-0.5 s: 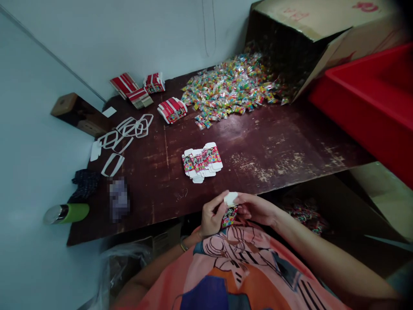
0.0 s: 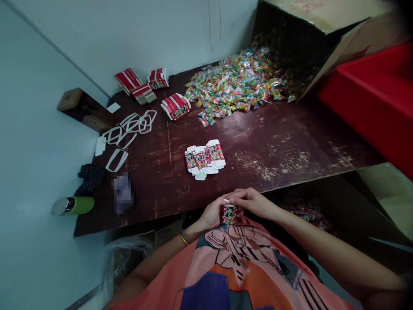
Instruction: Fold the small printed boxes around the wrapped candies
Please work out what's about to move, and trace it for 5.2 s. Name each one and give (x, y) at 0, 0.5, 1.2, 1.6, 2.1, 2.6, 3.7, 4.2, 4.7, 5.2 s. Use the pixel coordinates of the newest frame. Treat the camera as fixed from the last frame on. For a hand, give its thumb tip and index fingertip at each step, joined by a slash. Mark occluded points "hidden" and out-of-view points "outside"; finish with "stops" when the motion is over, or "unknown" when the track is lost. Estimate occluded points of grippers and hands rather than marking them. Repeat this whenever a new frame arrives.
small printed candy box: (228, 214) (228, 216) (214, 209) (198, 206) (219, 178) (222, 189) (242, 193) hidden hidden hidden
small printed candy box: hidden hidden hidden hidden hidden hidden hidden (214, 153) (217, 182) (226, 187)
wrapped candy: hidden hidden hidden (240, 114) (243, 187) (224, 178) hidden hidden hidden hidden
left hand: (229, 201)/(238, 193) (228, 210)/(235, 202) (217, 208)/(221, 197) (197, 215)/(200, 203) (223, 177)/(223, 173) (227, 183)/(229, 182) (239, 199)/(240, 182) (218, 182)/(220, 180) (222, 187)/(224, 184) (236, 196)/(229, 197)
right hand: (230, 199)/(229, 207) (235, 208)/(225, 206) (236, 160)/(231, 153) (238, 120)/(236, 113) (250, 200)/(242, 193) (232, 178)/(230, 178) (258, 185)/(248, 180) (220, 159)/(214, 153) (221, 182)/(216, 176) (232, 189)/(229, 186)

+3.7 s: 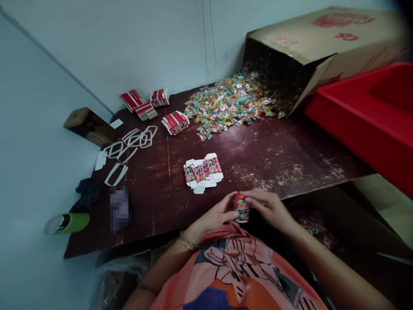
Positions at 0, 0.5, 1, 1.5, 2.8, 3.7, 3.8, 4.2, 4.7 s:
small printed candy box: hidden (213, 167) (216, 196) (225, 201) (236, 229) (211, 229) (214, 218) (219, 193) (225, 192)
wrapped candy: hidden hidden hidden hidden hidden (244, 120) (245, 120) (235, 168) (225, 183)
left hand: (238, 214)/(239, 196) (217, 196)/(219, 193) (221, 201)/(223, 198) (235, 211)/(228, 211) (234, 218)/(241, 209) (205, 240)/(212, 235) (213, 232)/(219, 223) (223, 198)/(222, 186) (232, 195)/(231, 187)
right hand: (256, 199)/(247, 194) (219, 173)/(213, 166) (220, 196)/(215, 190) (231, 204)/(228, 200) (236, 213)/(229, 216) (245, 122)/(245, 116) (243, 122)/(242, 119) (242, 173)/(237, 172) (232, 184)/(229, 185)

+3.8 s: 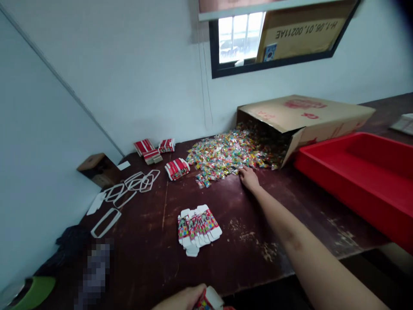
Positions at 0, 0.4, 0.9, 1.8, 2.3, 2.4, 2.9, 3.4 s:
small printed candy box: (208, 301) (216, 259) (221, 260) (224, 268) (315, 279) hidden hidden hidden
wrapped candy: (241, 171) (234, 225) (221, 247) hidden hidden hidden hidden hidden
left hand: outside/(215, 309) (220, 268)/(220, 248) (229, 265)/(230, 252) (225, 268)/(234, 260) (214, 239)/(216, 231) (203, 234)/(204, 225) (203, 245)/(207, 231) (203, 242)/(202, 228)
right hand: (240, 173)/(239, 170) (241, 232)/(235, 230) (229, 250)/(226, 250) (233, 262)/(224, 257) (305, 269)/(301, 265) (297, 263)/(297, 262) (216, 225)/(213, 224) (218, 236)/(214, 234)

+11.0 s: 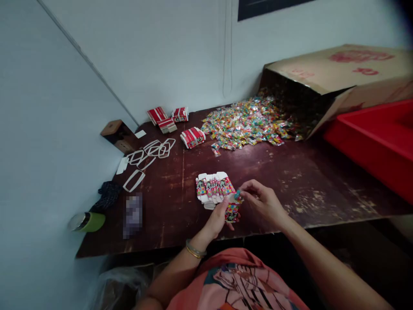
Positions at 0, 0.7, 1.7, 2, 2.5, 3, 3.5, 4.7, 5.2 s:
small printed candy box: (233, 209) (234, 212) (316, 236) hidden hidden hidden hidden hidden hidden
small printed candy box: hidden hidden hidden (228, 185) (226, 219) (237, 225) (250, 239) (243, 249) (221, 248)
left hand: (226, 196)/(238, 205) (233, 204)/(240, 207) (249, 219)/(252, 207) (218, 198)/(219, 188) (235, 213)/(236, 206) (253, 232)/(246, 225) (248, 232)/(239, 212) (248, 250)/(245, 224) (216, 261)/(227, 247)
right hand: (240, 194)/(240, 194) (241, 209)/(238, 203) (322, 229)/(308, 220) (247, 208)/(241, 195) (235, 228)/(228, 223) (240, 225)/(238, 228) (255, 236)/(249, 233) (247, 250)/(235, 243) (236, 147)/(236, 142)

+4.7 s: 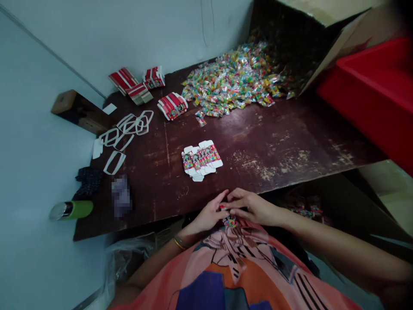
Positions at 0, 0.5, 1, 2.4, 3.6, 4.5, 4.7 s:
small printed candy box: (228, 216) (209, 218) (214, 181) (223, 189) hidden hidden hidden
small printed candy box: hidden hidden hidden hidden (209, 157) (213, 196) (215, 197)
wrapped candy: hidden (222, 115) (235, 180) hidden hidden hidden hidden
left hand: (233, 216)/(231, 193) (204, 229)/(214, 215) (217, 181)/(218, 175) (219, 179)/(229, 187) (212, 175)/(215, 176) (225, 196)/(224, 196) (228, 195)/(226, 195)
right hand: (231, 216)/(221, 212) (220, 116)/(220, 110) (238, 202)/(233, 187) (231, 184)/(229, 182) (257, 177)/(250, 175) (216, 187)/(216, 183) (218, 190)/(220, 189)

